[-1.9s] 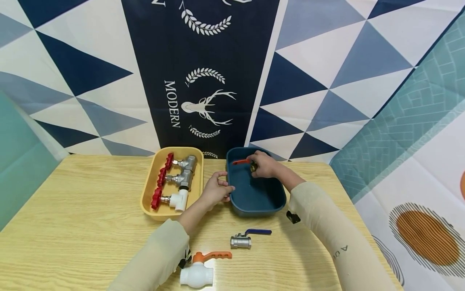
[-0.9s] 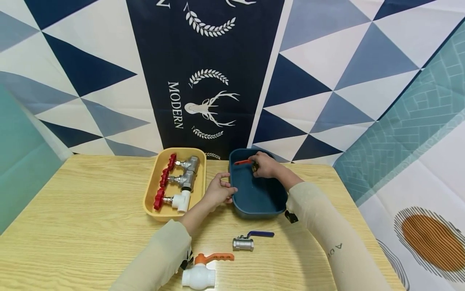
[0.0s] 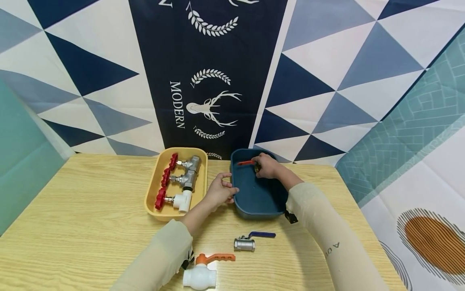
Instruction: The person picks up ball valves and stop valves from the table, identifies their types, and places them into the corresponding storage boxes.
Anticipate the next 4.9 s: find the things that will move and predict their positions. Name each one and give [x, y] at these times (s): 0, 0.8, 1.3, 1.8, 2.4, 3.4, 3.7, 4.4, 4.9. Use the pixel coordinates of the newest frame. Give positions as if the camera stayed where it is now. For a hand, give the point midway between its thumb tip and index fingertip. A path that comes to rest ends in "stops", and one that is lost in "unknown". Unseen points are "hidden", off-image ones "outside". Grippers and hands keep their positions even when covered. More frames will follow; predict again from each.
right hand: [261, 168] [262, 168] [261, 169] [261, 169] [262, 169] [265, 168] [267, 169] [269, 177] [270, 181]

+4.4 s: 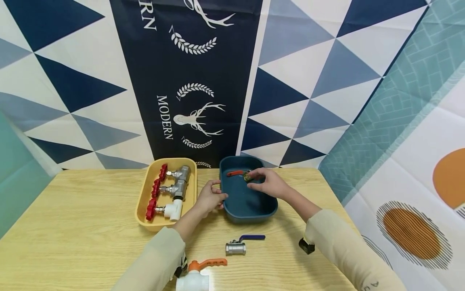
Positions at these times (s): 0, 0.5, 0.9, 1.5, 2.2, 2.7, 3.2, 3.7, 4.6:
right hand: [255, 180] [256, 184] [257, 188] [255, 197] [250, 213] [248, 223] [246, 234] [244, 242] [239, 249]

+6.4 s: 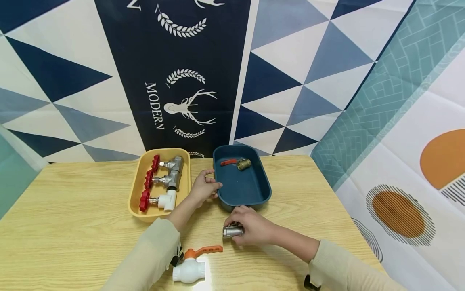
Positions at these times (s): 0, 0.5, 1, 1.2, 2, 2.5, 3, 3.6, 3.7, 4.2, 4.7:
silver ball valve with blue lever: [235, 230] [235, 228] [238, 223] [240, 219] [245, 212] [246, 207] [245, 202] [245, 198] [245, 197] [244, 193] [242, 188]
right hand: [236, 233] [235, 230] [238, 226] [240, 223] [246, 214] [247, 210] [246, 204] [247, 200] [247, 199] [245, 195] [244, 191]

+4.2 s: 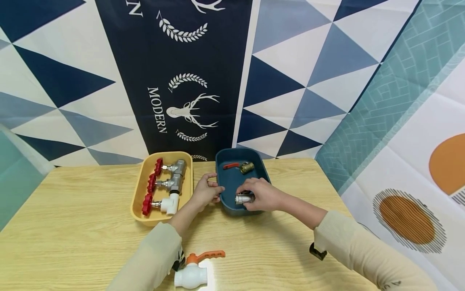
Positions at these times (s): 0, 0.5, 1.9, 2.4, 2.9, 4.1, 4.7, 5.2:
silver ball valve with blue lever: [246, 197] [244, 192] [239, 179] [239, 179] [236, 177] [233, 174] stops
right hand: [248, 199] [247, 194] [242, 181] [242, 180] [240, 178] [237, 176] stops

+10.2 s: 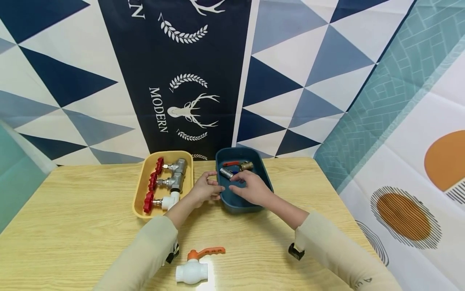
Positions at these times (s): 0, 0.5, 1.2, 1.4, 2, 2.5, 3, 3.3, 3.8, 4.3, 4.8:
right hand: [237, 185] [232, 199] [218, 226] [215, 233] [209, 248] [205, 260] [202, 265] [200, 265] [199, 267] [200, 267] [204, 262]

